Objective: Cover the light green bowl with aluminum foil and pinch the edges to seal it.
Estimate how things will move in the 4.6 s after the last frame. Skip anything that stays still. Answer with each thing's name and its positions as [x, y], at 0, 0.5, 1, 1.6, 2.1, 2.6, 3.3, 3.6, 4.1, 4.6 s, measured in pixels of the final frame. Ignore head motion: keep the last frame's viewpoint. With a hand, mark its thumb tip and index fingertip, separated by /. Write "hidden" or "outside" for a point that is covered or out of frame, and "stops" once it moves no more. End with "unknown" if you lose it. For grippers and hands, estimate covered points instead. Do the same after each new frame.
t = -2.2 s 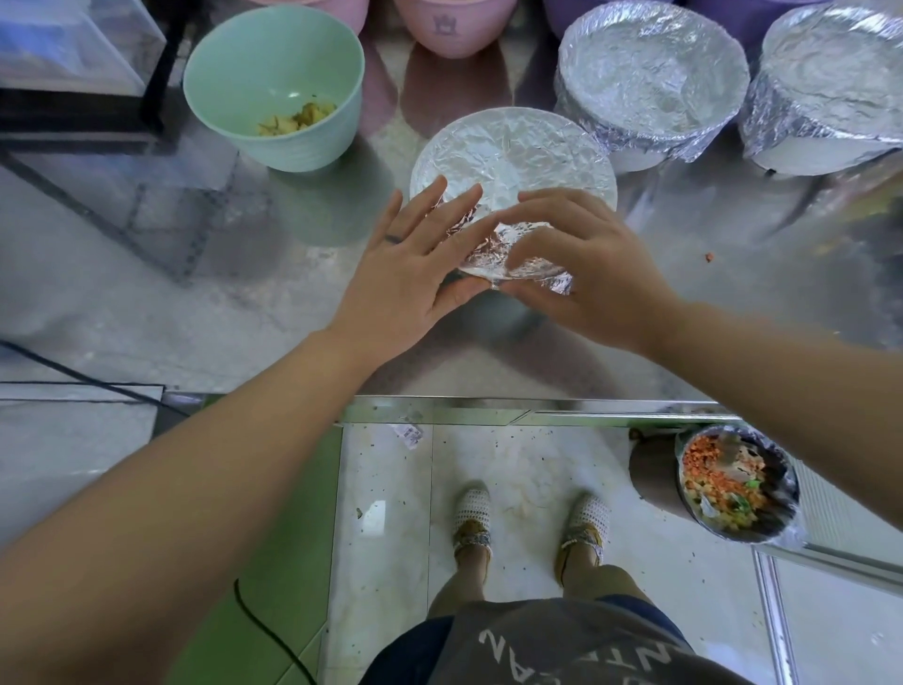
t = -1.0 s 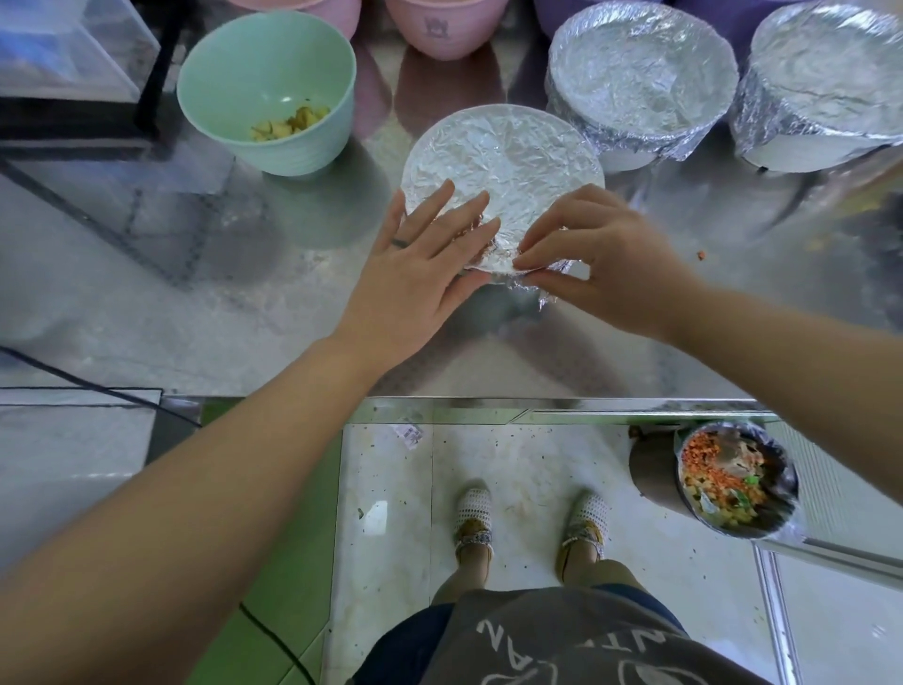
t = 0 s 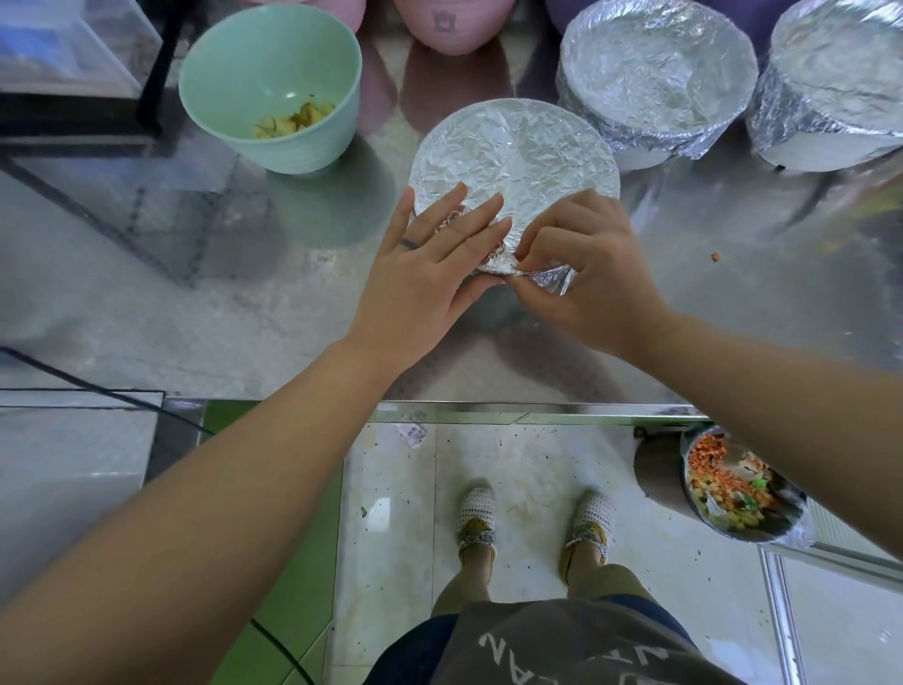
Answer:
left hand: [494, 265]/[495, 219] [465, 256]/[470, 207] [475, 249]/[480, 216] [485, 252]/[485, 216] [467, 274]/[419, 199] [520, 280]/[508, 281] [509, 269]/[405, 202] [500, 273]/[489, 201] [479, 242]/[455, 228] [457, 222]/[454, 230]
right hand: [518, 272]/[533, 276] [522, 284]/[510, 248] [497, 251]/[518, 250] [502, 251]/[513, 254] [516, 271]/[521, 239] [523, 260]/[530, 258] [522, 260]/[530, 262] stops

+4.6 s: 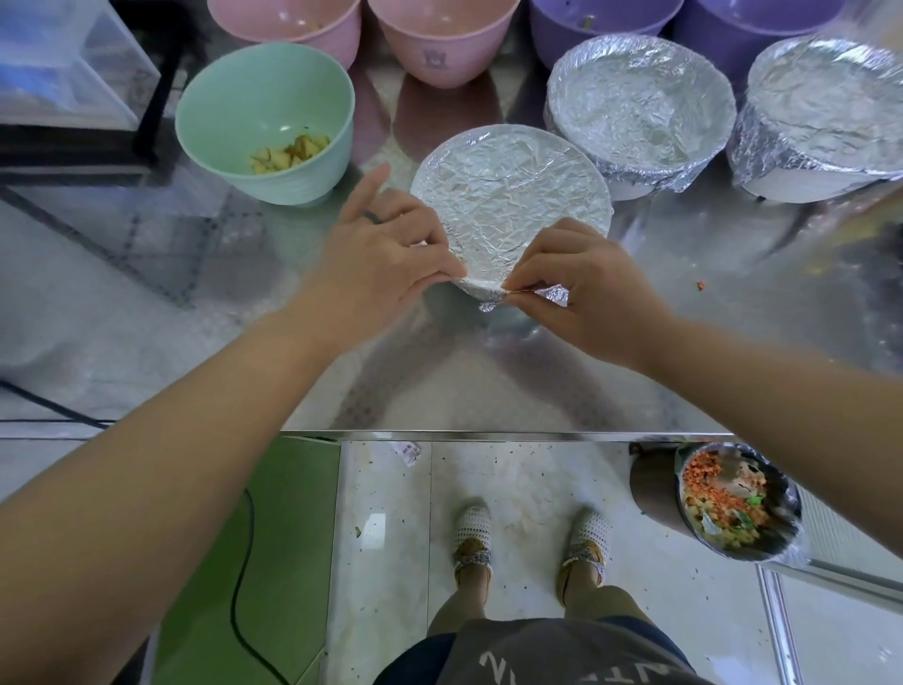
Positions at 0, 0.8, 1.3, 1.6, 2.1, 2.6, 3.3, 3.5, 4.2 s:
foil-covered light green bowl: [511, 209] [506, 206] [500, 204] [493, 218] [492, 209] [488, 208] [488, 207] [490, 205] [488, 200]
left hand: [447, 255]/[445, 262] [465, 287]/[460, 258] [459, 290]/[452, 245] [455, 313]/[443, 256] [458, 287]/[431, 269] [514, 305]/[476, 299] [481, 305]/[481, 304] [481, 295]/[429, 284] [477, 271]/[463, 264]
right hand: [509, 295]/[514, 296] [533, 289]/[536, 286] [524, 292]/[527, 288] [505, 315]/[504, 299] [508, 296]/[512, 288] [494, 298]/[499, 291] [490, 298]/[498, 292] [491, 294]/[499, 289] [475, 269]/[505, 264]

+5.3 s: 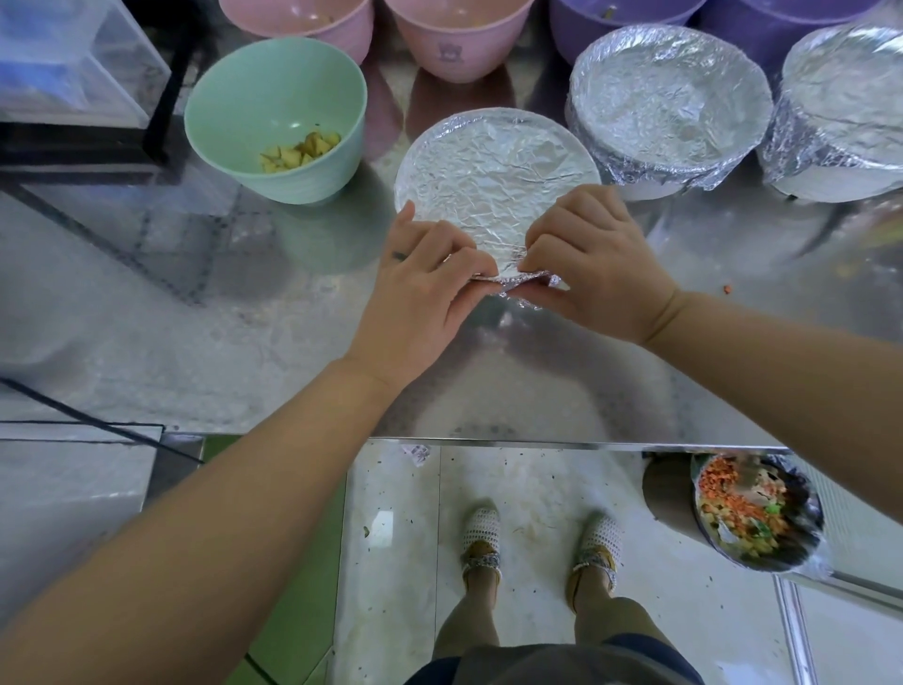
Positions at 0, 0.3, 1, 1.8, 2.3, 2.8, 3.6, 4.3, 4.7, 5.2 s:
left hand: [488, 277]/[479, 270] [483, 279]/[479, 271] [480, 279]/[476, 266] [490, 293]/[489, 263] [468, 272]/[466, 256] [483, 322]/[457, 302] [419, 208]/[437, 237] [441, 263]/[453, 260] [444, 278]/[454, 265] [460, 273]/[474, 266]
right hand: [510, 270]/[538, 261] [494, 278]/[528, 255] [517, 296]/[529, 303] [536, 308]/[522, 310] [514, 274]/[522, 269] [509, 277]/[514, 273] [483, 280]/[498, 275] [485, 276]/[489, 280] stops

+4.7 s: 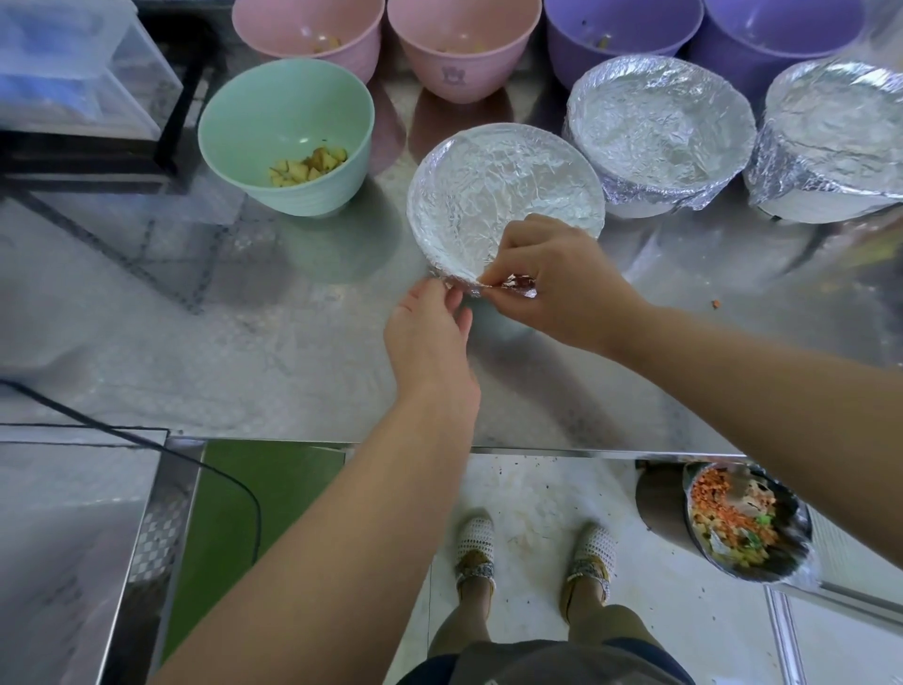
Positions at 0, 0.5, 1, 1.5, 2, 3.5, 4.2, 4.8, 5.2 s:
left hand: [445, 290]/[456, 278] [461, 286]/[475, 279] [428, 276]/[451, 272] [377, 261]/[384, 255] [498, 278]/[492, 272] [452, 275]/[449, 271] [475, 280]/[461, 279] [480, 283]/[459, 275] [457, 274]/[445, 270]
right hand: [486, 288]/[489, 292] [483, 289]/[486, 289] [475, 285]/[482, 291] [480, 305]/[479, 274] [520, 283]/[524, 278] [499, 308]/[505, 280] [501, 279]/[518, 281] [496, 283]/[513, 283] [502, 304]/[494, 283]

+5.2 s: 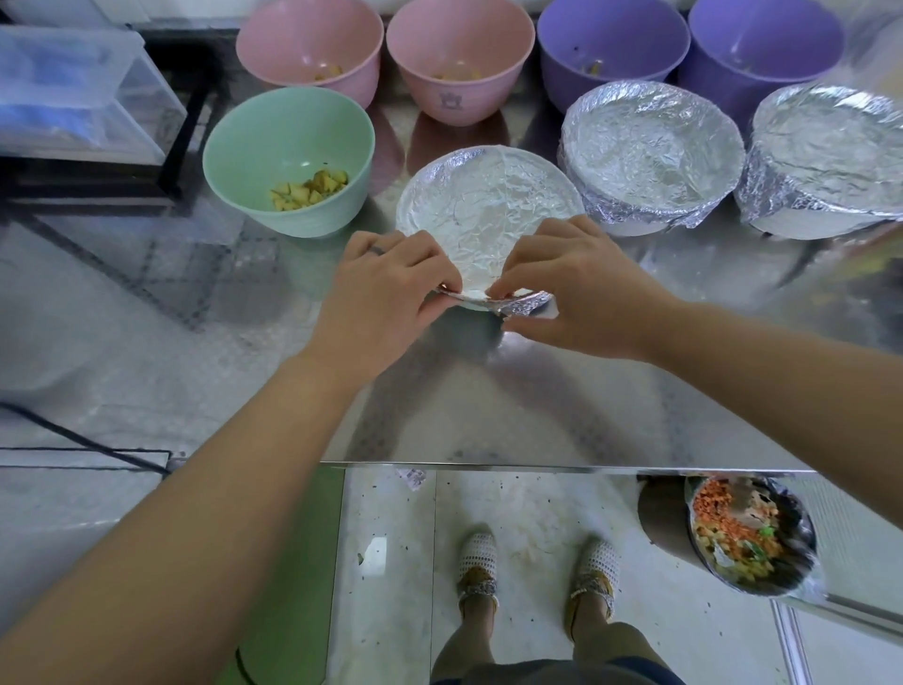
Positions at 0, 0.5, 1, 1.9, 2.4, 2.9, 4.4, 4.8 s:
foil-covered light green bowl: [490, 227] [487, 224] [485, 223] [506, 272] [500, 274] stops
left hand: [457, 293]/[445, 290] [477, 300]/[461, 296] [485, 305]/[465, 294] [475, 356]/[460, 343] [482, 352]/[466, 345] [461, 346]/[444, 327] [467, 372]/[470, 367] [467, 360]/[446, 332]
right hand: [502, 323]/[494, 302] [496, 296]/[506, 297] [496, 294]/[504, 299] [476, 360]/[490, 357] [509, 347]/[521, 347] [494, 345]/[507, 345] [480, 370]/[494, 347] [479, 354]/[497, 352]

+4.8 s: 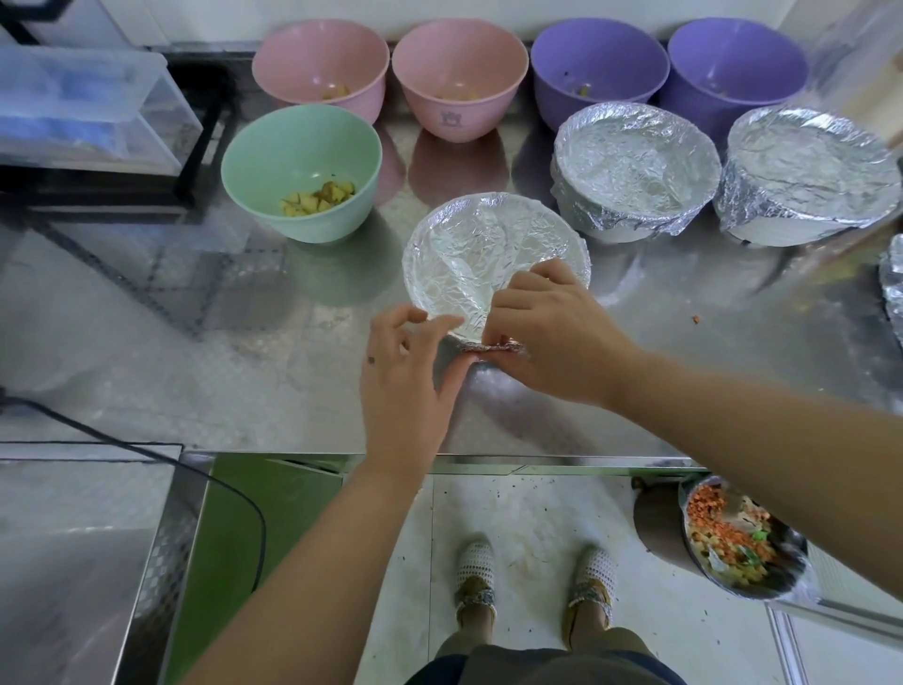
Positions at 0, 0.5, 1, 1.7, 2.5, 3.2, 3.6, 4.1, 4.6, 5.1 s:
foil-covered light green bowl: [495, 270] [492, 264] [496, 261] [502, 258] [507, 263] [505, 252] [509, 249] [512, 246] stops
left hand: [468, 355]/[450, 327] [483, 342]/[461, 343] [472, 330]/[457, 322] [479, 333]/[494, 313] [464, 334]/[403, 272] [507, 362]/[501, 344] [537, 340]/[515, 331] [535, 330]/[538, 340] [523, 302]/[544, 322] [515, 314]/[534, 327]
right hand: [480, 348]/[497, 346] [493, 348]/[504, 353] [483, 341]/[494, 338] [496, 339]/[507, 339] [586, 277]/[598, 267] [557, 325]/[539, 312] [550, 320]/[554, 315] [539, 318]/[539, 316] [528, 332]/[537, 319] [531, 320]/[542, 322]

